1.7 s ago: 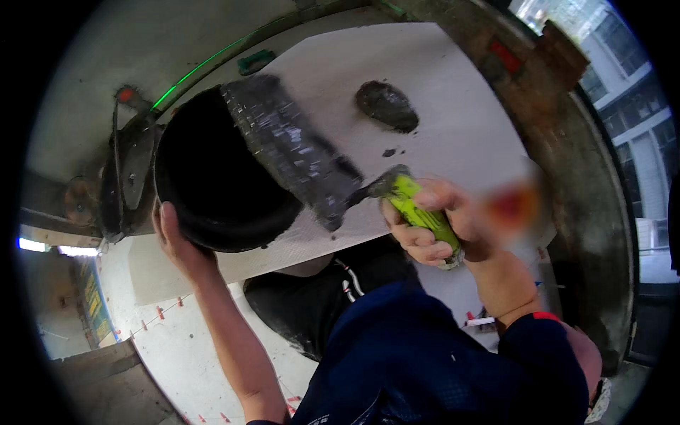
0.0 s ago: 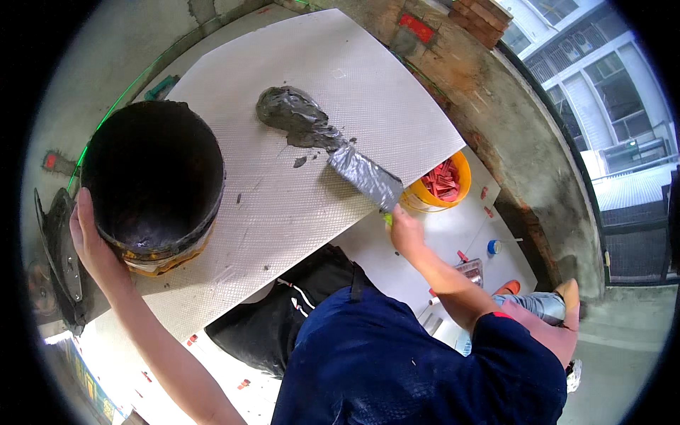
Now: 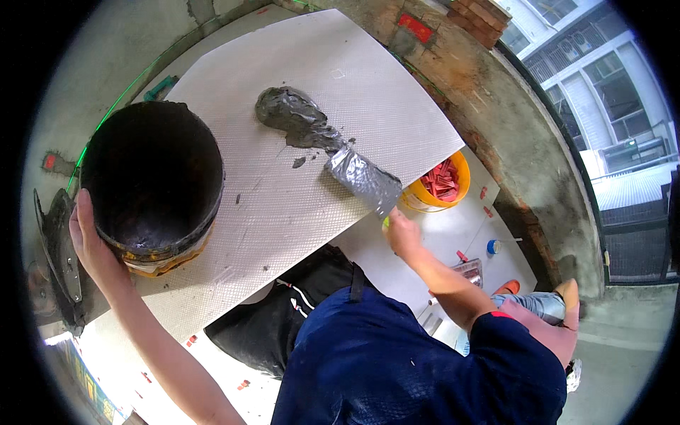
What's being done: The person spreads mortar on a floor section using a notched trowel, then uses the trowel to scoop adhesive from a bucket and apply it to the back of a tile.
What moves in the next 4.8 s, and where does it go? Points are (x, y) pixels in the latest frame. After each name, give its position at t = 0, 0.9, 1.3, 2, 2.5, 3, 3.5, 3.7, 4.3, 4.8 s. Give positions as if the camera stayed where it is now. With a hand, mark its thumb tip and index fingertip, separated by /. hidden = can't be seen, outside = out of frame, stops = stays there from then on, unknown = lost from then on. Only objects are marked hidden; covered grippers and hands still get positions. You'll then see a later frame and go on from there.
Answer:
trowel with lime-green handle: (371, 187) (417, 169) (418, 179) (427, 181) (397, 225) (426, 179) (363, 202) (319, 238) (290, 248) (282, 279)
yellow bucket with dark inside: (153, 189) (150, 193) (142, 192) (137, 195) (144, 189) (151, 185) (145, 196) stops
left hand: (81, 196)/(88, 191) (81, 210)/(86, 203) (75, 227)/(80, 213) (70, 221)/(75, 212) (75, 205)/(78, 197) (83, 191)/(88, 187) (79, 220)/(83, 213) (81, 223)/(85, 217) (80, 228)/(84, 220) (78, 217)/(83, 208)
right hand: (385, 225)/(392, 213) (399, 205)/(408, 193) (384, 211)/(396, 203) (406, 220)/(408, 224) (409, 244)/(398, 268) (441, 214)/(418, 233) (377, 247)/(382, 234) (357, 252)/(357, 241) (331, 255)/(330, 249) (327, 293)/(320, 277)

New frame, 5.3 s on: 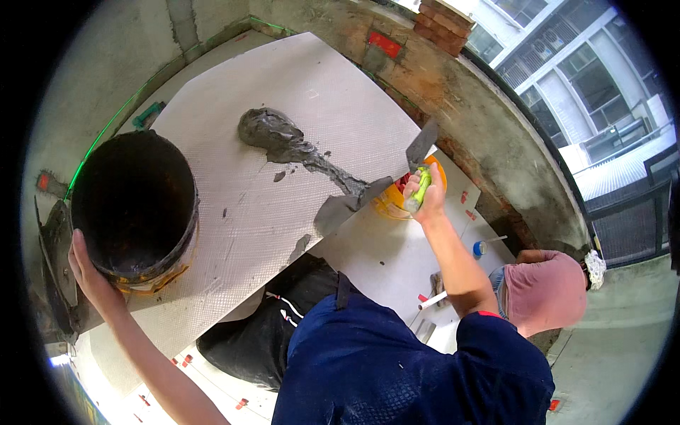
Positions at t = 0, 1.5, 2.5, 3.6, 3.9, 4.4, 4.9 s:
trowel with lime-green handle: (420, 159) (407, 154) (259, 140) (226, 245) (222, 253) (163, 201) (56, 217)
yellow bucket with dark inside: (135, 212) (130, 260) outside outside stops
grey mortar bucket with wire handle: (57, 266) (57, 266) (57, 266) (57, 266) (74, 281) (85, 268) (87, 277)
left hand: (76, 236)/(80, 229) (107, 268)/(100, 270) outside (80, 357)/(78, 355) unknown
right hand: (435, 164)/(421, 173) (413, 159)/(397, 166) (289, 165)/(298, 173) (246, 258)/(261, 264) (246, 276)/(261, 277) (205, 246)/(215, 227) (92, 236)/(87, 215)

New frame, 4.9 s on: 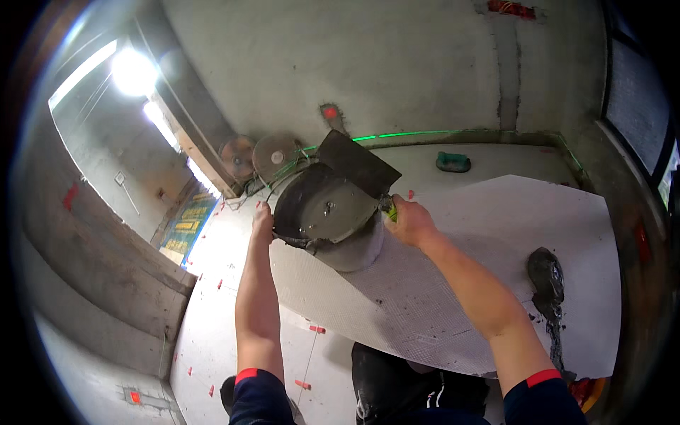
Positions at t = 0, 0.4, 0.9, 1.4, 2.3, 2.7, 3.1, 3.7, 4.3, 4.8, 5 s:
trowel with lime-green handle: (365, 172) (361, 182) (408, 202) (470, 196) (452, 221) (413, 173) (462, 211) (529, 255) (472, 178) (498, 261) (508, 236)
grey mortar bucket with wire handle: (327, 216) (320, 222) (356, 199) (392, 199) (416, 203) (398, 202) (403, 203) (363, 201) (377, 204) stops
left hand: (265, 203)/(271, 210) (261, 205)/(270, 216) (296, 161)/(302, 177) (345, 144)/(339, 152) (392, 138)/(381, 136) (362, 140)/(356, 140) (351, 136)/(349, 138) (295, 171)/(300, 168) (314, 168)/(317, 164) (319, 164)/(320, 161) (319, 165)/(318, 161)
right hand: (388, 221)/(394, 202) (378, 232)/(382, 219) (414, 259)/(421, 240) (483, 241)/(481, 217) (509, 221)/(506, 220) (463, 183)/(460, 179) (511, 218)/(507, 213) (531, 311)/(536, 299) (490, 217)/(490, 212) (527, 302)/(529, 284) (527, 280)/(530, 260)

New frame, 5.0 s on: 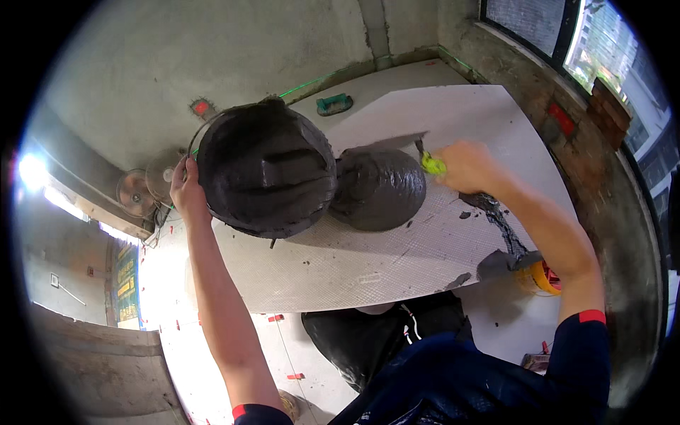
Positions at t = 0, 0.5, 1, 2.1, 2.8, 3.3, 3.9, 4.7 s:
trowel with lime-green handle: (404, 146) (366, 107) (351, 128) (369, 189) (361, 192) (438, 193) (425, 214) (383, 205)
grey mortar bucket with wire handle: (266, 169) (268, 171) (266, 174) (273, 170) (269, 169) (258, 171) (223, 205) (233, 210)
left hand: (190, 158)/(190, 155) (192, 156)/(193, 152) (190, 157)/(191, 152) (196, 147)/(197, 144) (191, 149)/(192, 146) (180, 175)/(186, 168) (166, 241)/(173, 240) (177, 259)/(186, 259)
right hand: (443, 181)/(438, 161) (415, 130)/(414, 128) (399, 135)/(401, 137) (427, 202)/(419, 185) (431, 203)/(416, 181) (461, 215)/(459, 224) (441, 227)/(439, 234) (404, 217)/(415, 221)

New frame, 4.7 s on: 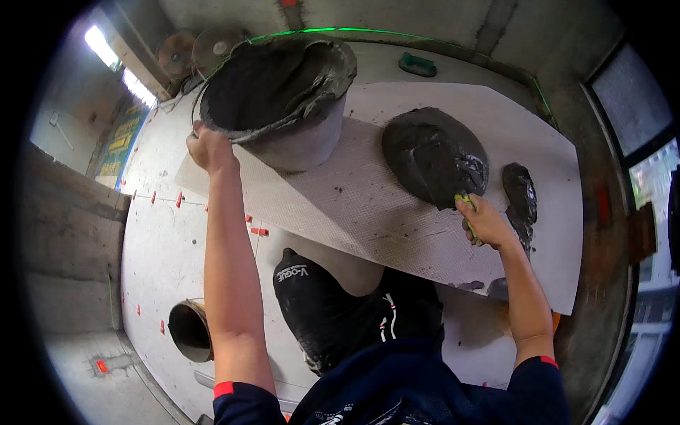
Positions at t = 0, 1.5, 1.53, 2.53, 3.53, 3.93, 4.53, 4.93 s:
grey mortar bucket with wire handle: (280, 103) (282, 92) (281, 95) (166, 213) (168, 236) (177, 264) stops
left hand: (196, 121)/(204, 127) outside outside outside outside outside outside (336, 420)/(327, 418)
right hand: (459, 201)/(462, 211) (262, 39)/(274, 40) (263, 46)/(274, 45) (111, 163)/(111, 154) (169, 281)/(171, 274) (324, 235)/(338, 226) (430, 337)/(438, 344) (534, 302)/(532, 311)

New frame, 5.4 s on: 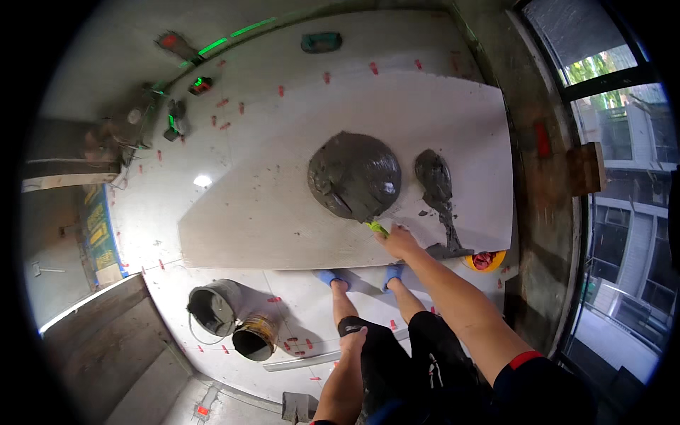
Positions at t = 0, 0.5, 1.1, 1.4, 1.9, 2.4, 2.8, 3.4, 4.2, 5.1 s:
trowel with lime-green handle: (358, 210) (353, 202) (430, 191) (348, 200) (414, 205) (357, 158) (293, 200) (443, 177) (440, 201) (385, 200)
left hand: (358, 329)/(349, 340) (333, 324)/(315, 332) (330, 326)/(317, 336) (331, 328)/(317, 338) (329, 323)/(315, 334) (330, 324)/(316, 334) (327, 320)/(313, 331) (324, 320)/(308, 328) (331, 326)/(317, 336) (338, 328)/(326, 340)
right hand: (371, 231)/(388, 227) (353, 232)/(368, 230) (443, 201)/(430, 215) (362, 212)/(358, 231) (407, 231)/(420, 234) (374, 165)/(374, 183) (303, 221)/(318, 221) (447, 184)/(440, 197) (448, 220)/(441, 237) (401, 219)/(399, 236)

